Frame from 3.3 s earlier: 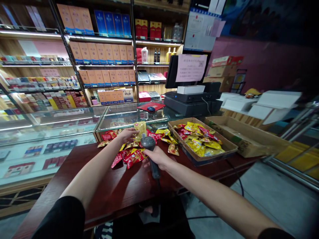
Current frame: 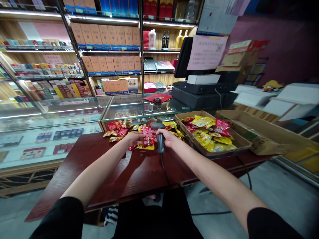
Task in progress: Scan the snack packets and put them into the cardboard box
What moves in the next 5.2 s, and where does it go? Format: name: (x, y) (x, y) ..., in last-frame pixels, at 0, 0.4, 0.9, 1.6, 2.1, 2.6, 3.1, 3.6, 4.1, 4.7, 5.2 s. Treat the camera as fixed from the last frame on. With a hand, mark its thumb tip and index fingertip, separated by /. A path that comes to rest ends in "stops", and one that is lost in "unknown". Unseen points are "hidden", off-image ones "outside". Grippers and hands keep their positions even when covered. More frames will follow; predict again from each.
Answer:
handheld barcode scanner: (160, 134) (162, 137) (157, 141) (160, 137) (176, 124) (239, 114) (199, 117) (162, 138) (160, 137) (154, 139) (155, 138)
red snack packet: (147, 137) (148, 128) (148, 122) (148, 123) (161, 125) (215, 118) (222, 124) stops
yellow snack packet: (147, 147) (147, 147) (147, 147) (147, 147) (147, 147) (147, 147) (147, 147) (147, 147) (146, 143) (142, 137) (144, 130)
left hand: (148, 135)/(145, 135) (150, 127)/(146, 127) (150, 123)/(146, 122) (150, 124)/(146, 123) (159, 122)/(159, 122) (210, 107)/(211, 108) (175, 110)/(176, 110) (145, 138)/(145, 138) (144, 149)/(146, 140) (144, 139)/(143, 138) (146, 131)/(144, 131)
right hand: (157, 135)/(154, 131) (155, 137)/(155, 135) (148, 141)/(151, 142) (153, 137)/(154, 136) (171, 123)/(172, 123) (232, 112)/(233, 111) (193, 116)/(194, 115) (157, 139)/(157, 138) (155, 138)/(156, 136) (149, 139)/(148, 137) (149, 139)/(150, 137)

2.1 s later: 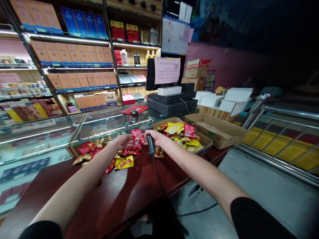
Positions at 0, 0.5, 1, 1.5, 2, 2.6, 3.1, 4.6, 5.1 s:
handheld barcode scanner: (149, 136) (195, 120) (167, 126) (139, 152) (136, 152) (130, 155) (131, 153) (141, 139) (179, 120)
red snack packet: (138, 138) (182, 124) (188, 128) stops
yellow snack packet: (124, 162) (124, 162) (124, 162) (124, 162) (125, 159) (119, 155) (121, 146) (131, 138) (168, 123)
left hand: (134, 136)/(133, 136) (175, 116)/(176, 116) (147, 122)/(148, 122) (121, 156)/(122, 156) (122, 168)/(124, 158) (120, 157)/(120, 155) (122, 148)/(120, 148) (127, 137)/(130, 138) (162, 114)/(166, 120)
right hand: (144, 136)/(145, 135) (190, 119)/(191, 117) (162, 126)/(163, 125) (134, 154)/(133, 153) (132, 153)/(132, 151) (125, 157)/(123, 155) (126, 155)/(126, 153) (137, 137)/(138, 137) (174, 119)/(175, 119)

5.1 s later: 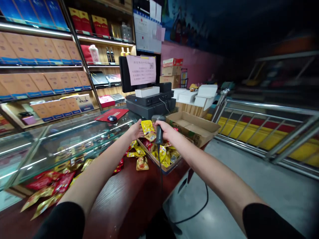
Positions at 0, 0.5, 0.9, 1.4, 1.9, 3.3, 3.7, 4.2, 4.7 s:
handheld barcode scanner: (159, 126) (147, 132) (111, 163) (99, 178) (103, 175) (111, 168) (113, 173) (106, 182) (109, 172)
gold snack packet: hidden hidden hidden (90, 179) (98, 181) (99, 170) (97, 164) (96, 160) (99, 162)
left hand: (141, 121)/(146, 126) (123, 127)/(127, 133) (85, 160)/(91, 162) (88, 187)/(88, 179) (99, 186)/(95, 180) (97, 175)/(93, 169) (95, 160)/(94, 158) (97, 159)/(97, 154) (98, 158)/(99, 155)
right hand: (154, 126)/(155, 125) (142, 131)/(142, 130) (106, 166)/(105, 164) (93, 179)/(93, 178) (97, 177)/(97, 175) (106, 171)/(105, 166) (106, 177)/(106, 172) (96, 186)/(100, 187) (102, 174)/(101, 171)

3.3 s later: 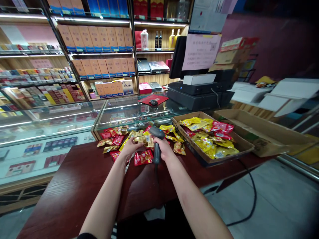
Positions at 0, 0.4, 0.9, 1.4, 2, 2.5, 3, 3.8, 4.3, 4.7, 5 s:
handheld barcode scanner: (157, 141) (158, 145) (153, 150) (156, 143) (190, 123) (224, 125) (159, 150) (157, 139) (150, 139) (146, 139) (145, 138)
gold snack packet: (144, 140) (143, 135) (143, 132) (145, 134) (178, 125) (202, 136) stops
red snack packet: (143, 157) (143, 157) (143, 157) (143, 157) (143, 157) (143, 157) (146, 155) (141, 130) (143, 122) (141, 119) (141, 120)
left hand: (145, 142)/(141, 138) (144, 131)/(142, 130) (146, 130)/(145, 128) (147, 130)/(146, 128) (177, 120)/(176, 121) (194, 123)/(191, 123) (147, 161)/(148, 154) (143, 131)/(142, 132) (144, 124)/(144, 124) (142, 121)/(142, 121) (141, 122)/(141, 122)
right hand: (153, 142)/(151, 138) (153, 146)/(153, 142) (146, 149)/(148, 151) (151, 142)/(150, 140) (185, 121)/(183, 120) (214, 123)/(213, 121) (153, 151)/(153, 150) (151, 140)/(151, 140) (145, 141)/(146, 142) (141, 139)/(142, 141) (140, 139)/(141, 141)

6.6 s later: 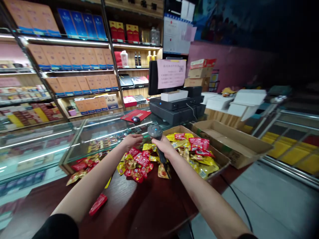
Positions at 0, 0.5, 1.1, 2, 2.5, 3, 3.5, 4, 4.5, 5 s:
handheld barcode scanner: (157, 138) (117, 167) (118, 169) (134, 164) (131, 167) (127, 169) (138, 154) (184, 142) (189, 141) (135, 155)
yellow snack packet: hidden (102, 176) (106, 166) (121, 150) (119, 148) (118, 148) (125, 153) (173, 138) (174, 149) (174, 149)
left hand: (145, 138)/(143, 137) (106, 169)/(106, 164) (111, 169)/(109, 156) (124, 149)/(124, 148) (123, 148)/(123, 147) (121, 148)/(121, 147) (126, 150)/(126, 151) (168, 136)/(170, 136) (166, 131)/(165, 131) (117, 151)/(118, 150)
right hand: (152, 140)/(150, 139) (111, 170)/(110, 170) (112, 171)/(111, 169) (128, 166)/(127, 163) unknown

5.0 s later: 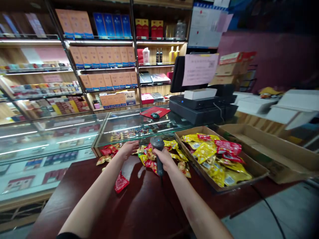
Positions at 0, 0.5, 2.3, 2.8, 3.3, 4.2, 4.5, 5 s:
handheld barcode scanner: (158, 149) (147, 148) (146, 161) (146, 159) (160, 153) (203, 142) (167, 154) (157, 165)
gold snack packet: (138, 150) (134, 150) (136, 140) (136, 141) (150, 145) (217, 144) stops
left hand: (140, 143)/(141, 143) (132, 150)/(130, 148) (140, 144)/(139, 143) (139, 144)/(138, 145) (154, 151)/(152, 150) (185, 139)/(182, 135) (151, 151)/(150, 147) (149, 167)/(147, 161)
right hand: (153, 151)/(152, 150) (141, 149)/(141, 148) (141, 164)/(142, 166) (142, 160)/(141, 158) (154, 153)/(152, 151) (196, 142)/(193, 141) (161, 155)/(159, 151) (152, 167)/(150, 165)

